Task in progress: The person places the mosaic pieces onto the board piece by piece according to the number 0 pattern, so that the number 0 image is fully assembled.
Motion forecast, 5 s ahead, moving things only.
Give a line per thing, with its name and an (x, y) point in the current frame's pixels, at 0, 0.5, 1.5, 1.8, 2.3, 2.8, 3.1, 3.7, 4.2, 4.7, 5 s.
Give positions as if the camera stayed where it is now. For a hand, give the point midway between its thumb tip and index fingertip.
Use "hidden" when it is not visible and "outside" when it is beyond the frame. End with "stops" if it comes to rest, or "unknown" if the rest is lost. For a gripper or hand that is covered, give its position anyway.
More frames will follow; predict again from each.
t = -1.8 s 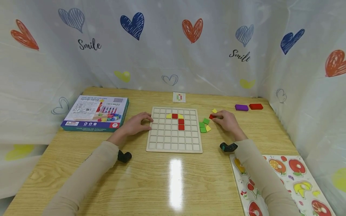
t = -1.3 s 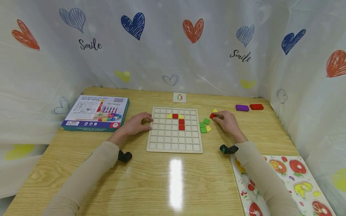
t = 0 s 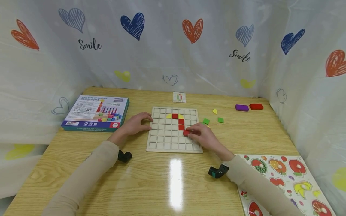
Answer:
yellow quarter-circle mosaic tile: (208, 128) (208, 128) (208, 128) (208, 128) (208, 128) (208, 128) (208, 128) (210, 131) (209, 132) (194, 136) (183, 140)
right hand: (186, 133) (182, 133) (181, 135) (185, 133) (208, 129) (208, 130) (207, 129) (208, 131) (208, 132) (193, 136) (181, 140)

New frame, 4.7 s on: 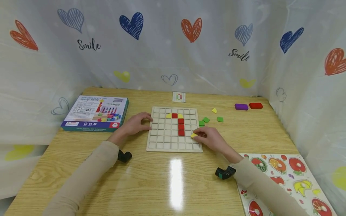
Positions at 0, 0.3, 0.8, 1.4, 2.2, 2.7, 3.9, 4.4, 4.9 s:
yellow quarter-circle mosaic tile: (194, 136) (183, 139) stops
right hand: (193, 136) (181, 140) (179, 139) (178, 142) (180, 139) (179, 140) (218, 120) stops

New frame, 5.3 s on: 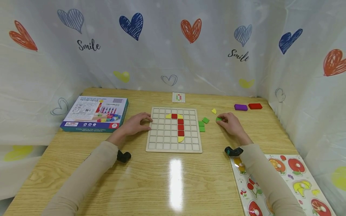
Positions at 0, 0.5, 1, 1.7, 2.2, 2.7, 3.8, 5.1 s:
green square mosaic tile: (218, 119) (214, 119) (190, 130) (175, 139) stops
right hand: (217, 120) (212, 120) (188, 131) (173, 139) (173, 140) (174, 138) (213, 112) (213, 117)

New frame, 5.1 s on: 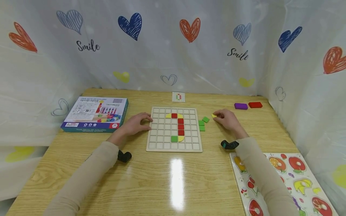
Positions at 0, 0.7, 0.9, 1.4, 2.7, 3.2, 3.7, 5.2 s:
yellow quarter-circle mosaic tile: (214, 116) (187, 125) (175, 133) (166, 138) stops
green square mosaic tile: (205, 119) (205, 119) (205, 119) (205, 119) (205, 119) (205, 119) (206, 119) (174, 120)
right hand: (213, 117) (185, 126) (174, 134) (164, 139) (186, 125) (209, 119) (204, 119) (173, 120)

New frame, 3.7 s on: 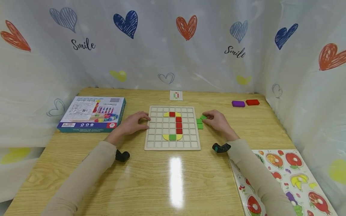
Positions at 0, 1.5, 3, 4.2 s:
green square mosaic tile: (203, 118) (172, 118) (165, 119) (165, 119)
right hand: (202, 117) (171, 118) (186, 122) (200, 128)

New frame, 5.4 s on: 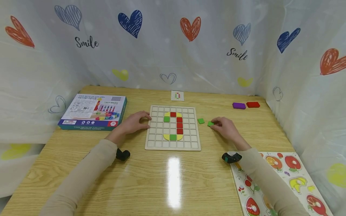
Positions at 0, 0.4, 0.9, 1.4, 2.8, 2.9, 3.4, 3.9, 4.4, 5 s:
green square mosaic tile: (210, 124) (193, 121) (170, 124) (167, 125) stops
right hand: (210, 124) (192, 122) (170, 123) (166, 125) (207, 122) (206, 122) (199, 120) (198, 121) (199, 121) (196, 122)

